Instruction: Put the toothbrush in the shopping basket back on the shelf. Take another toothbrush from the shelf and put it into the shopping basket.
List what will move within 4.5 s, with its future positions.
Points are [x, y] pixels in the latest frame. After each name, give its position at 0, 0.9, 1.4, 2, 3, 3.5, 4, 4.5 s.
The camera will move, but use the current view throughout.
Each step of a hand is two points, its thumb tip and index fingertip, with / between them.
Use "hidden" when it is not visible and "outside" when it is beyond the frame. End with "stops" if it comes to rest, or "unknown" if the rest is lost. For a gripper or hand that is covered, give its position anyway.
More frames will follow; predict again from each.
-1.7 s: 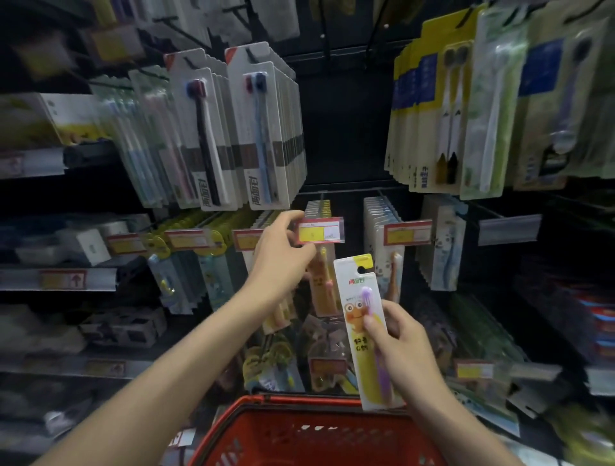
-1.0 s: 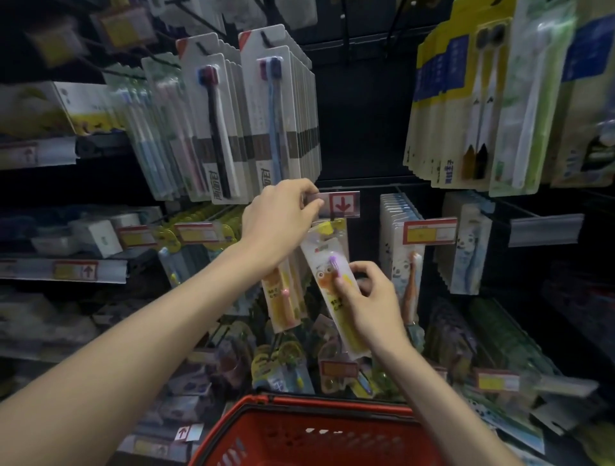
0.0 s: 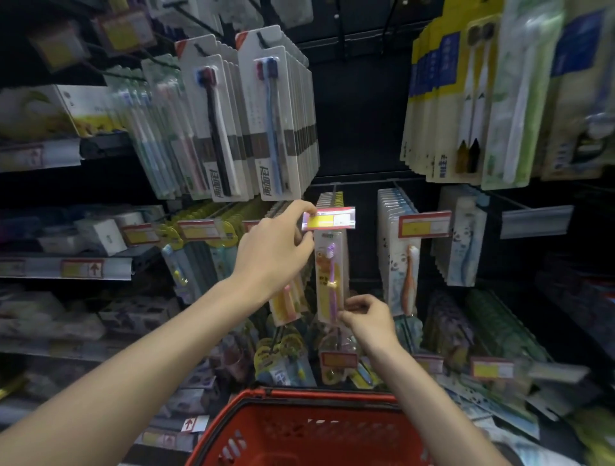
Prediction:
teal toothbrush in teal pack with yellow top: [227, 259] [227, 259] [227, 259] [227, 259] [219, 264] [210, 272] [178, 299] [224, 383]
left hand: [309, 228]/[316, 204] [235, 348]/[230, 318] [189, 316]/[191, 302] [209, 271]/[204, 252] [220, 265]/[214, 255] [215, 269]/[215, 258] [192, 296]/[199, 282] [226, 372]/[225, 353]
right hand: [338, 311]/[344, 301] [283, 359]/[288, 314] [228, 326]/[233, 296] [224, 284]/[252, 250] [214, 271]/[236, 255] [208, 283]/[217, 264] [177, 311]/[192, 282] [222, 398]/[226, 366]

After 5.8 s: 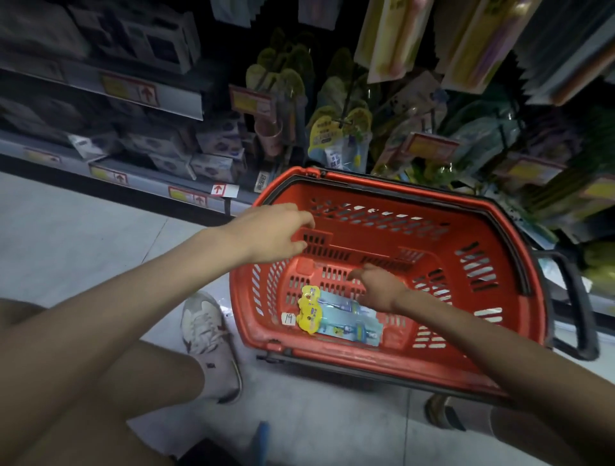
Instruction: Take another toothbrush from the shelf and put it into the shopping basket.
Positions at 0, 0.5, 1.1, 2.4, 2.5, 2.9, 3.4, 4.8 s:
left hand: [308, 242]/[315, 221] [282, 140]/[278, 94] outside outside outside outside outside outside
right hand: [359, 299]/[350, 278] [333, 178]/[323, 130] outside outside outside outside outside outside

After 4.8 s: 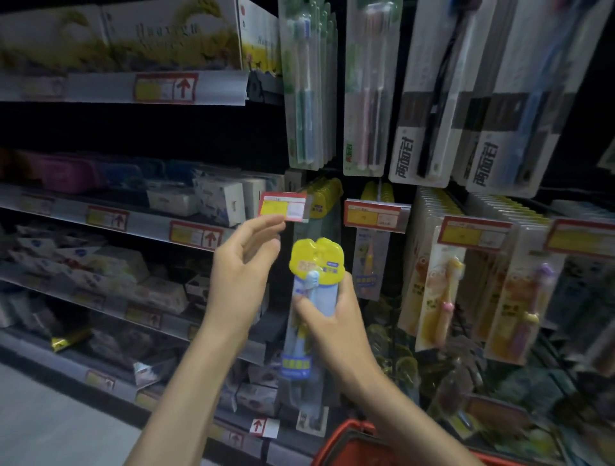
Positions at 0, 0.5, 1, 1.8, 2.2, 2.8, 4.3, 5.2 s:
blue toothbrush in blue pack with yellow top: [309, 309] [375, 356] [403, 361] [416, 329] [400, 324] [371, 286] [370, 255] hidden
green toothbrush in blue pack with yellow top: hidden [435, 417] [475, 402] [320, 285] [339, 242] [351, 226] [343, 227] [336, 292]
blue toothbrush in blue pack with yellow top: hidden hidden [366, 336] [294, 254] [290, 205] [286, 187] [289, 190] [288, 254]
red and yellow price tag holder: [377, 216] [377, 216] [377, 216] [377, 216] [375, 214] [383, 193] [382, 194] [380, 217]
left hand: [273, 245]/[284, 220] [368, 312]/[374, 312] [403, 318]/[431, 320] [346, 262]/[342, 240] [344, 216]/[342, 207] [348, 198]/[352, 187] [351, 204]/[348, 190] [348, 252]/[346, 254]
right hand: [295, 295]/[309, 278] [355, 311]/[353, 292] [395, 291]/[370, 297] [403, 301]/[400, 297] [393, 315]/[391, 304] [363, 275]/[368, 261] [363, 251]/[381, 249] [339, 266]/[339, 251]

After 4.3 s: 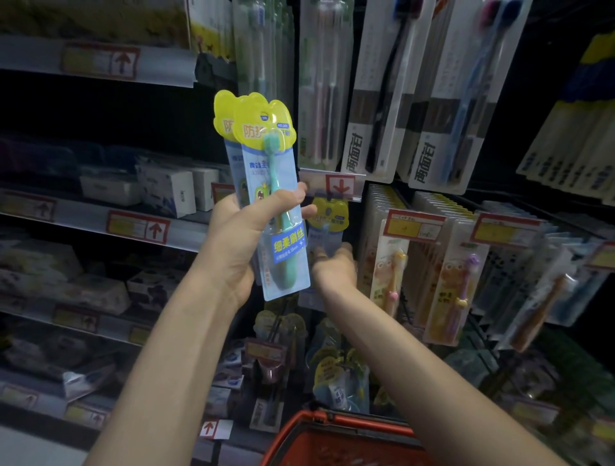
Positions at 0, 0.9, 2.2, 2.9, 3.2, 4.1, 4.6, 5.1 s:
green toothbrush in blue pack with yellow top: [276, 200] [255, 252] [327, 305] [326, 268] [308, 264] [308, 264] [308, 264] hidden
blue toothbrush in blue pack with yellow top: [239, 178] [240, 244] [255, 193] [258, 188] [264, 198] [333, 294] [337, 271] [330, 271]
red and yellow price tag holder: [332, 185] [329, 208] [333, 186] [333, 185] [331, 193] [331, 194] [330, 186] [331, 185]
left hand: [301, 194]/[299, 181] [298, 241]/[298, 244] [287, 182]/[295, 194] [292, 184]/[301, 194] [295, 192]/[303, 204] [263, 179]/[305, 182] [274, 182]/[308, 178] [293, 189]/[319, 180]
right hand: [317, 245]/[335, 243] [289, 255]/[290, 241] [340, 294]/[334, 285] [333, 265]/[331, 261] [330, 315]/[328, 297] [341, 319]/[349, 308] [341, 290]/[347, 284] [332, 287]/[340, 285]

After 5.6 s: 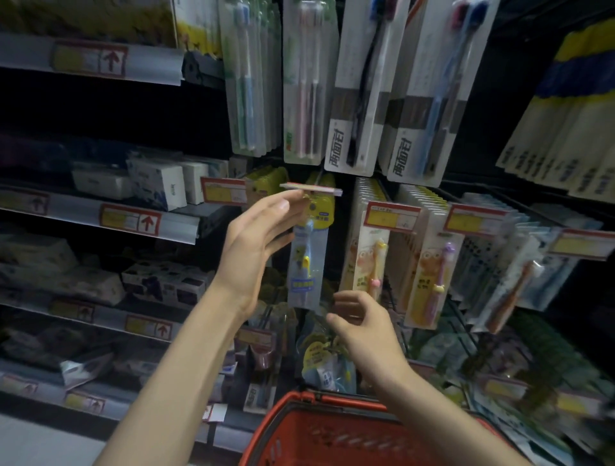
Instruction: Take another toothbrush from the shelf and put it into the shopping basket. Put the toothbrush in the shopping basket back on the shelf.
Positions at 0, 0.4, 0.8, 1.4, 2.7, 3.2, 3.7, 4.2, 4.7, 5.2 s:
teal toothbrush in teal pack with yellow top: hidden outside outside outside outside outside outside [464, 449] [456, 427] [430, 431]
bunch of teal toothbrush packs with orange brush: hidden hidden outside outside hidden outside outside [409, 455] [415, 399] [380, 408]
left hand: [284, 206]/[304, 194] [335, 316]/[344, 301] outside/[360, 462] outside outside outside outside [429, 412]/[436, 411] [424, 381]/[450, 383] [416, 400]/[407, 382]
right hand: [329, 311]/[332, 296] [375, 379]/[379, 339] outside outside outside outside outside [434, 447]/[426, 412] [431, 391]/[422, 396] [412, 399]/[412, 385]

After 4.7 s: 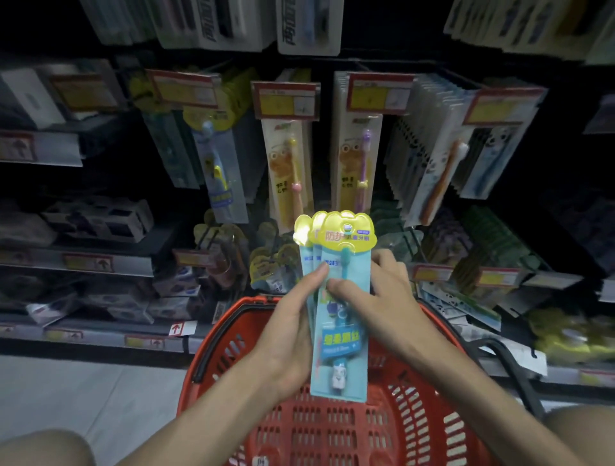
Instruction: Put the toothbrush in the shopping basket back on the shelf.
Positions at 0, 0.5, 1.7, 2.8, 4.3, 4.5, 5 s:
teal toothbrush in teal pack with yellow top: [343, 306] [319, 315] [236, 291] [113, 166] [114, 139] [94, 128] [94, 128]
bunch of teal toothbrush packs with orange brush: [312, 288] [277, 300] [95, 167] outside [19, 94] [25, 105] [53, 174]
red and yellow price tag holder: [86, 91] [86, 91] [86, 91] [46, 49] [34, 47] [34, 53] [48, 79]
left hand: [328, 272]/[357, 272] [313, 289]/[316, 275] [120, 157]/[124, 146] [18, 76]/[8, 55] [31, 85]/[24, 65] [39, 94]/[31, 78] [68, 154]/[83, 159]
right hand: [330, 279]/[326, 285] [314, 289]/[320, 278] [260, 292]/[256, 280] [140, 163]/[139, 153] [152, 168]/[165, 149] [136, 178]/[156, 147] [73, 160]/[73, 141]

